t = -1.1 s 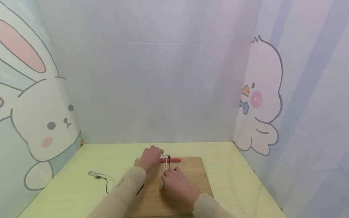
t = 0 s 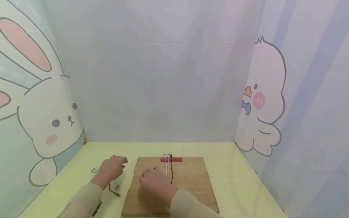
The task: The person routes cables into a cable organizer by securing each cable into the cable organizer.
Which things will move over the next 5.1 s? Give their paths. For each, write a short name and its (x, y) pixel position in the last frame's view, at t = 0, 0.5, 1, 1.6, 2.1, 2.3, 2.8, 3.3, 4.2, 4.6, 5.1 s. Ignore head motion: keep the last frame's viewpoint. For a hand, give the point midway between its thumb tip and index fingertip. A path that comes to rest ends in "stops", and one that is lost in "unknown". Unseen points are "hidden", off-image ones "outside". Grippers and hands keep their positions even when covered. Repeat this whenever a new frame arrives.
black cable: (110, 187) (110, 187) (109, 183) (109, 191) (105, 194) (104, 194) (106, 191) (118, 180) (148, 167) (159, 166) (170, 167)
left hand: (122, 169) (99, 179) (97, 181) (97, 184) (94, 184) (93, 184) (97, 180) (108, 170) (143, 155) (156, 154) (168, 155)
right hand: (141, 187) (124, 203) (110, 207) outside outside outside outside (122, 210) (148, 188) (158, 185) (171, 185)

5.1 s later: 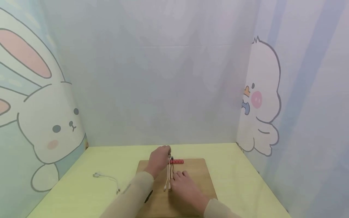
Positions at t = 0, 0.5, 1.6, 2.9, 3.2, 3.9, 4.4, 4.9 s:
black cable: (171, 168) (177, 169) (178, 166) (178, 165) (178, 166) (174, 170) stops
left hand: (169, 157) (175, 159) (175, 158) (175, 159) (175, 159) (172, 155) (167, 156) (157, 156)
right hand: (173, 186) (177, 186) (178, 188) (175, 191) (175, 192) (174, 185) (171, 181) (166, 183)

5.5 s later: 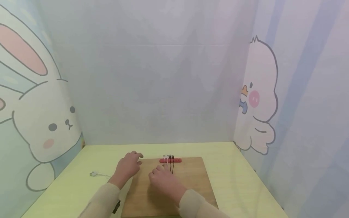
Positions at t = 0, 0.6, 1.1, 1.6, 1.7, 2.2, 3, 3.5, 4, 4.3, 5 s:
white cable: (104, 176) (104, 176) (104, 176) (104, 176) (104, 176) (106, 176) (107, 178) (106, 178) (105, 181) (107, 180) (122, 169)
left hand: (140, 163) (117, 171) (96, 180) (92, 186) (92, 183) (93, 183) (93, 184) (93, 187) unknown
right hand: (151, 184) (137, 187) (126, 198) (111, 201) (111, 202) (111, 202) (115, 207) (117, 209) (116, 213) (112, 210) (131, 199)

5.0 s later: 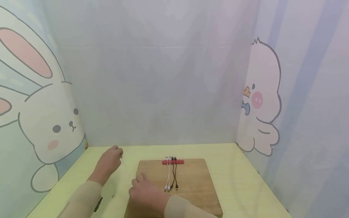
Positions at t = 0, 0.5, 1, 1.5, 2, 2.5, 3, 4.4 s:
white cable: (127, 170) (144, 166) (158, 164) (171, 167) (180, 170) (183, 169) stops
left hand: (119, 158) (139, 152) (153, 150) (168, 151) (178, 156) (180, 155) (178, 155) (179, 157)
right hand: (134, 200) (149, 194) (162, 188) (172, 190) (181, 191) (182, 191) unknown

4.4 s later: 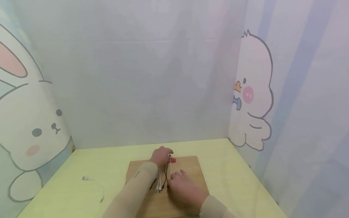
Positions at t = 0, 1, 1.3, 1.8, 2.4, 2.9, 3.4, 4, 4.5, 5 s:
white cable: (99, 185) (99, 185) (99, 185) (99, 185) (74, 202) (72, 211) outside outside outside outside
left hand: (170, 157) (145, 157) (130, 159) (97, 173) (84, 185) (88, 188) (90, 193) (88, 196) (90, 190) (95, 183)
right hand: (170, 191) (154, 185) (146, 184) (135, 187) (121, 203) outside outside outside outside outside

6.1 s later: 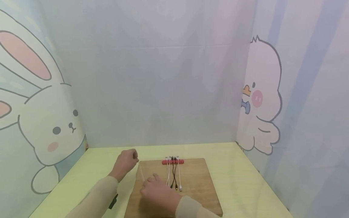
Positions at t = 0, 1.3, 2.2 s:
white cable: (142, 173) (177, 163) (183, 170)
left hand: (135, 162) (174, 151) (179, 157)
right hand: (145, 201) (176, 189) (184, 193)

